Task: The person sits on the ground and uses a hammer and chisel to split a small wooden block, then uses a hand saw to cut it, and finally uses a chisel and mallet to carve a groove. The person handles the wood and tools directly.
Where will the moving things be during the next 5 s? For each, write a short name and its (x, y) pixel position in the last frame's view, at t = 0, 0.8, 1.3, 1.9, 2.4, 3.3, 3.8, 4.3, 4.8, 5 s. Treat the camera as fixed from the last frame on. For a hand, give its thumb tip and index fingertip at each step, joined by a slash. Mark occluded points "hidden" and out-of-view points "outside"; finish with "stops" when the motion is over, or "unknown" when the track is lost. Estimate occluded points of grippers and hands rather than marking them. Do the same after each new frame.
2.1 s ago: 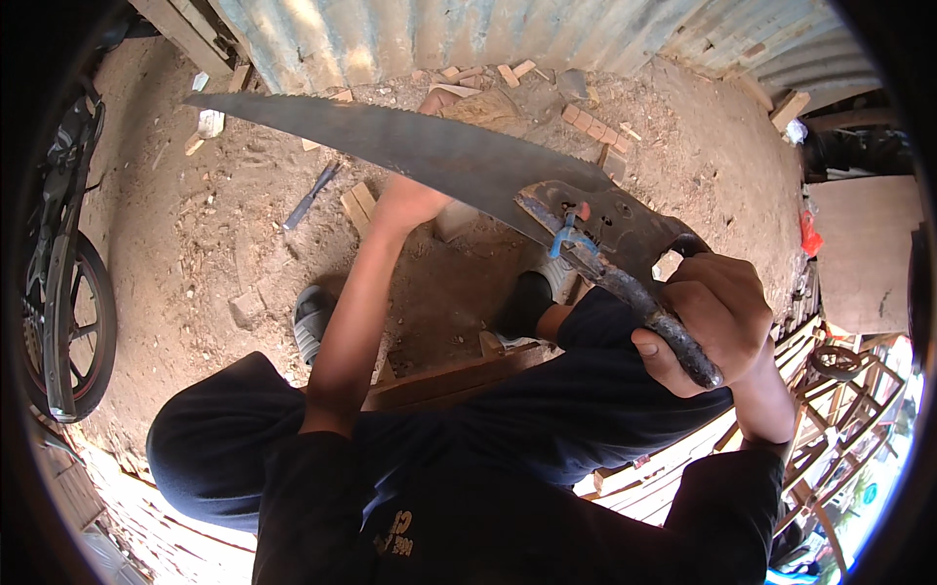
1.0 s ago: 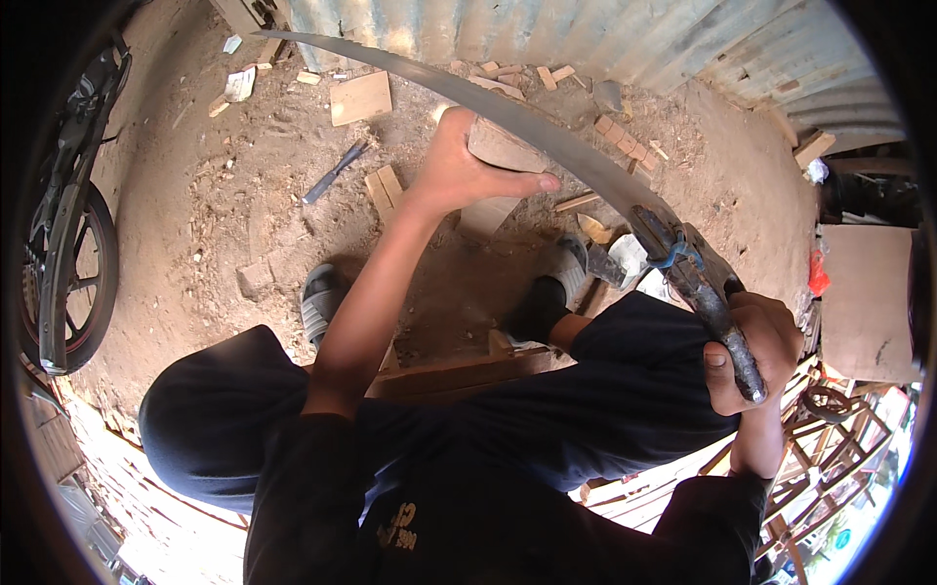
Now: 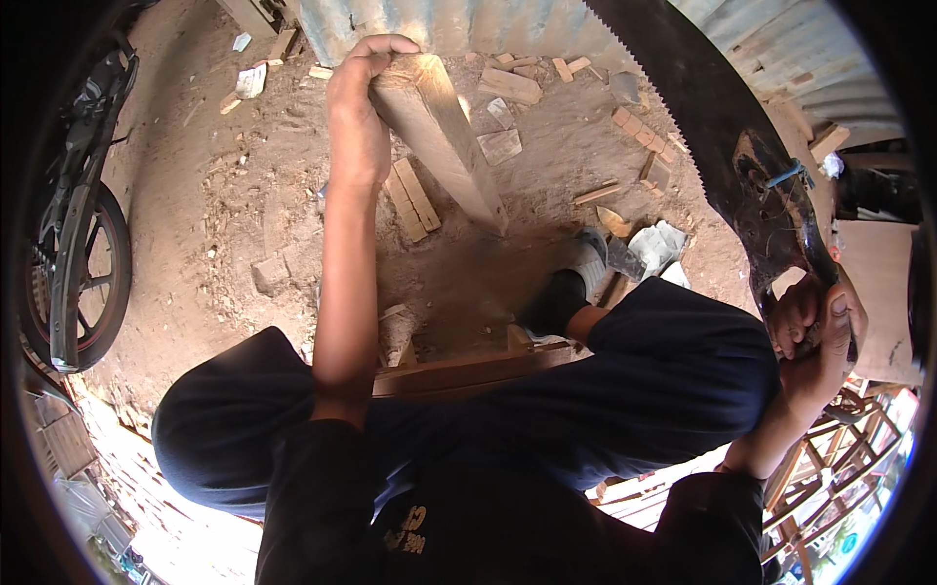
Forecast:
hand saw: (713, 124) (693, 130) (712, 141) (709, 133) (590, 126) (540, 142) (546, 156) stops
square wooden post: (444, 143) (452, 153) (472, 146) (468, 142) (492, 144) (461, 135) (482, 133) (468, 155) (433, 159) (421, 161)
left hand: (372, 58)/(412, 48) (448, 68)/(433, 63) (420, 25)/(455, 42) (455, 54)/(422, 48) (481, 54)/(458, 60) (391, 24)/(422, 29) (422, 15)/(444, 19) (404, 12)/(446, 22) (324, 44)/(367, 25) (307, 57)/(351, 34)
right hand: (845, 290)/(803, 253) (837, 295)/(793, 295) (839, 292)/(800, 308) (785, 175)/(781, 218) (617, 182)/(627, 188) (561, 228)/(568, 214) (613, 76)/(610, 47) (474, 77)/(465, 47) (395, 82)/(387, 67) (378, 94)/(375, 70)

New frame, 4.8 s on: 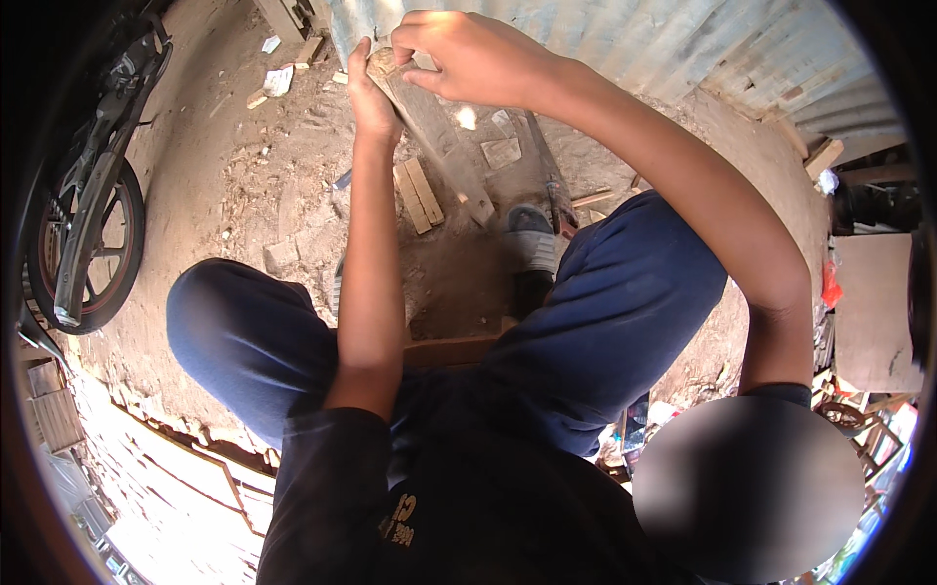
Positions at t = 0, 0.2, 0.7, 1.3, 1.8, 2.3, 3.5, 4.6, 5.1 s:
square wooden post: (439, 143) (430, 145) (443, 133) (457, 131) (445, 131) (449, 133) (469, 143) (464, 137) (457, 127)
steel chisel with frayed wooden handle: (346, 178) (346, 178) (346, 178) (346, 178) (346, 178) (346, 178) (346, 178) (321, 130) outside
left hand: (359, 41)/(392, 31) (344, 50)/(379, 37) (373, 36)/(393, 29) (398, 23)/(415, 22) (367, 34)/(406, 31) (384, 29)/(396, 27) (517, 14)/(527, 49) (501, 28)/(503, 43) (421, 25)/(464, 47)
right hand: (414, 72)/(409, 60) (400, 79)/(399, 62) (422, 77)/(428, 40) (436, 76)/(462, 34) (417, 74)/(437, 32) (436, 68)/(452, 57) (353, 131)/(355, 127) (339, 131)/(345, 110) unknown

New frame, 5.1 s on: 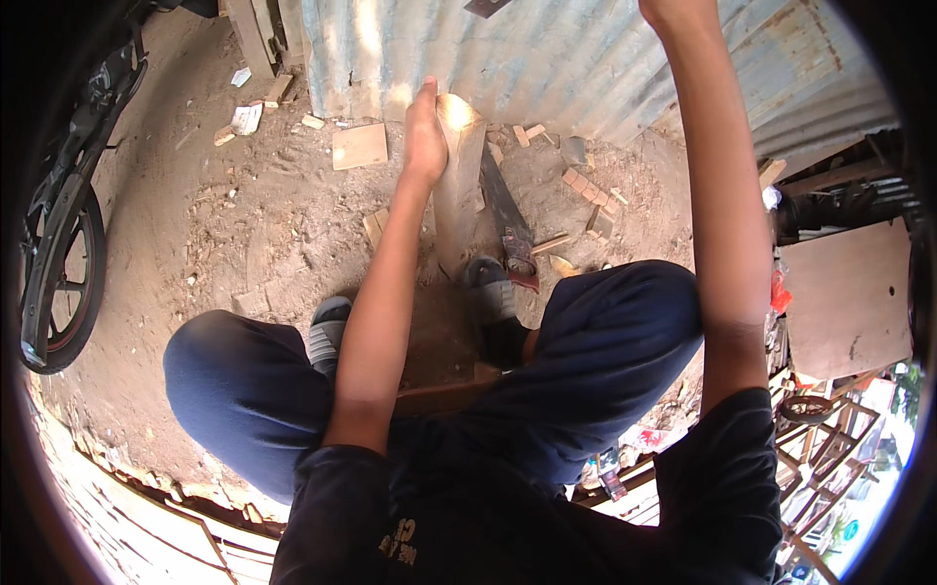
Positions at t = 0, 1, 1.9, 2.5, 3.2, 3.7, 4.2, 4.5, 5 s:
square wooden post: (457, 183) (483, 189) (492, 191) (491, 189) (497, 195) (504, 198) (502, 201) (513, 211) (506, 189)
steel chisel with frayed wooden handle: (489, 6) (584, 96) (560, 96) (556, 88) (558, 98) (556, 104) (541, 94) (544, 101) (500, 60)
left hand: (434, 77)/(469, 103) (482, 86)/(506, 95) (486, 87)/(518, 113) (484, 89)/(494, 81) (484, 50)/(513, 70) (490, 56)/(535, 85) (535, 95)/(517, 118) (545, 112)/(529, 124) (511, 95)/(512, 105)
right hand: outside outside outside outside outside/(546, 5) outside/(538, 8) outside/(526, 10) outside/(528, 16) (609, 97)/(593, 96)

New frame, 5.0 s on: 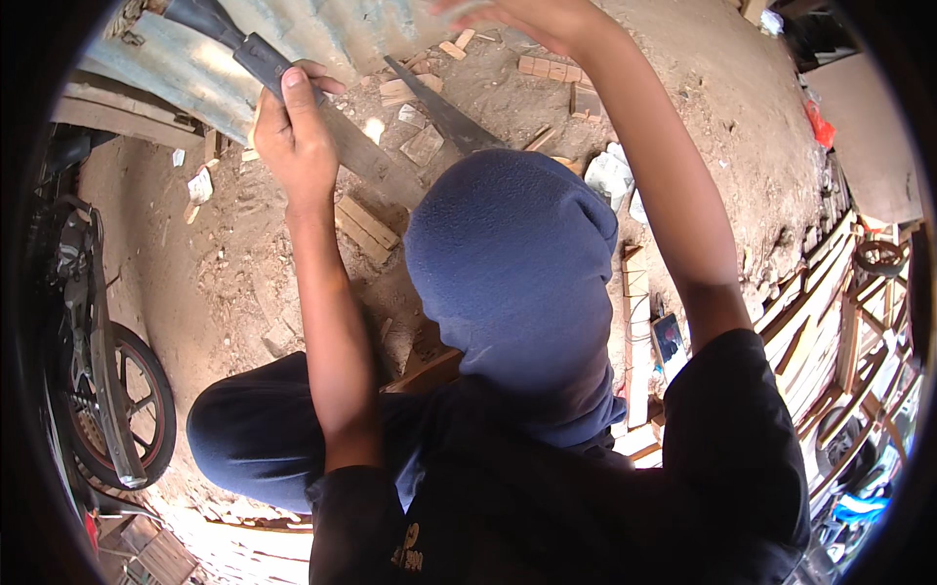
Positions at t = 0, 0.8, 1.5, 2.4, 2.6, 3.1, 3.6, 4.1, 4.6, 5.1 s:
square wooden post: (366, 156) (387, 158) (394, 169) (393, 157) (402, 158) (400, 157) (392, 158) (394, 161) (383, 165) (381, 156)
steel chisel with frayed wooden handle: (256, 56) (303, 18) outside outside outside (328, 8) (318, 22) (330, 32) (340, 67) (309, 67)
hatchet-style hammer with wooden handle: hidden hidden (643, 87) hidden hidden hidden (817, 58) (719, 6) (547, 29) (577, 69)
left hand: (294, 71)/(321, 70) (335, 45)/(354, 45) (361, 43)/(370, 50) (362, 41)/(368, 47) (361, 49)/(367, 43) (355, 48)/(374, 47) (334, 54)/(362, 50) (333, 50)/(360, 42) (343, 62)/(354, 62) (307, 37)/(308, 33)
right hand: outside (583, 240)/(593, 231) (650, 118)/(622, 113) unknown

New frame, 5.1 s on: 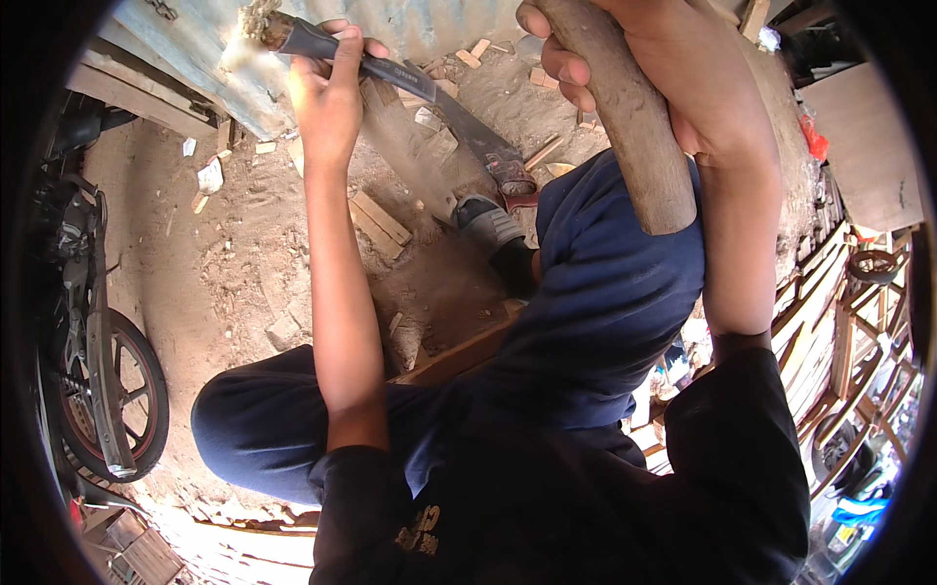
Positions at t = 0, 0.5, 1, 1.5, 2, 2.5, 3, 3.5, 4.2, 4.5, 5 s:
steel chisel with frayed wooden handle: (351, 57) (325, 75) (353, 79) (293, 133) (306, 127) (230, 105) (302, 74) (308, 74) (278, 90) (299, 82) (294, 57)
hatchet-style hammer with wooden handle: (603, 66) (635, 70) (568, 66) (486, 83) (474, 60) (462, 72) (454, 78) (454, 79) (478, 80) (517, 55) hidden
left hand: (355, 29)/(351, 27) (291, 20)/(326, 37) (297, 41)/(353, 44) (267, 102)/(310, 105) (234, 121)/(287, 96) (130, 126)/(204, 68) (160, 57)/(249, 22) (164, 33)/(256, 11) (148, 63)/(228, 52) (162, 47)/(247, 32) (198, 26)/(274, 30)
right hand: outside outside outside/(489, 5) (455, 79)/(439, 44) (433, 70)/(422, 20) (430, 69)/(405, 20) (412, 75)/(388, 31) (406, 93)/(400, 48) (447, 89)/(434, 51) (457, 38)/(434, 0) unknown

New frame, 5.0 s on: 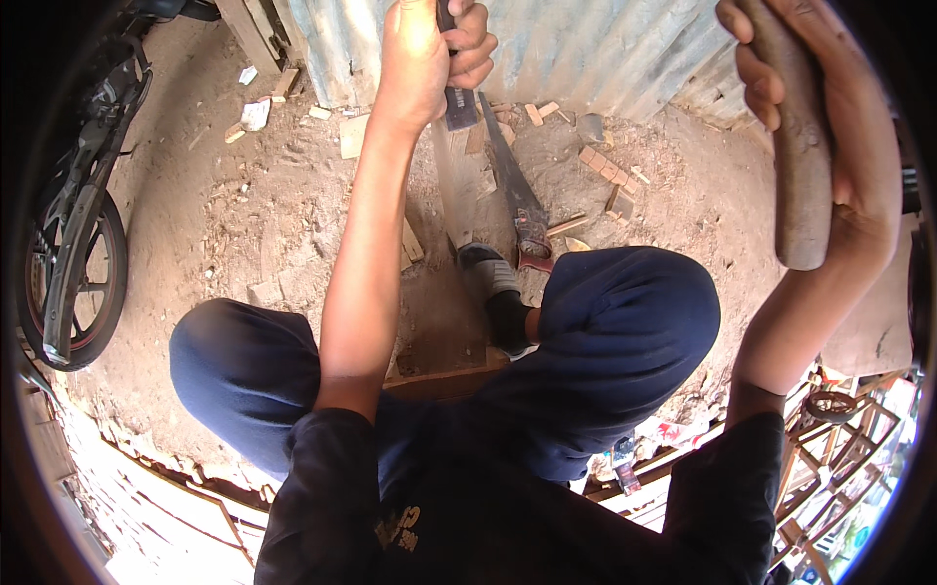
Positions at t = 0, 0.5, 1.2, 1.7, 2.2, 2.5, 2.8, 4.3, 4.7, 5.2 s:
steel chisel with frayed wooden handle: (452, 51) (465, 20) (479, 48) (483, 50) (475, 57) (475, 64) (479, 63) (391, 90) (347, 109) (420, 132)
hatchet-style hammer with wooden handle: (791, 88) (813, 25) hidden (865, 116) (813, 100) (821, 91) (814, 97) (560, 134) (547, 131) (580, 122)
left hand: outside/(447, 15) outside/(486, 29) outside/(489, 33) outside/(497, 36) outside/(485, 43) outside/(488, 47) outside/(490, 55) (308, 48)/(371, 65) (267, 73)/(322, 84) (480, 146)/(437, 146)

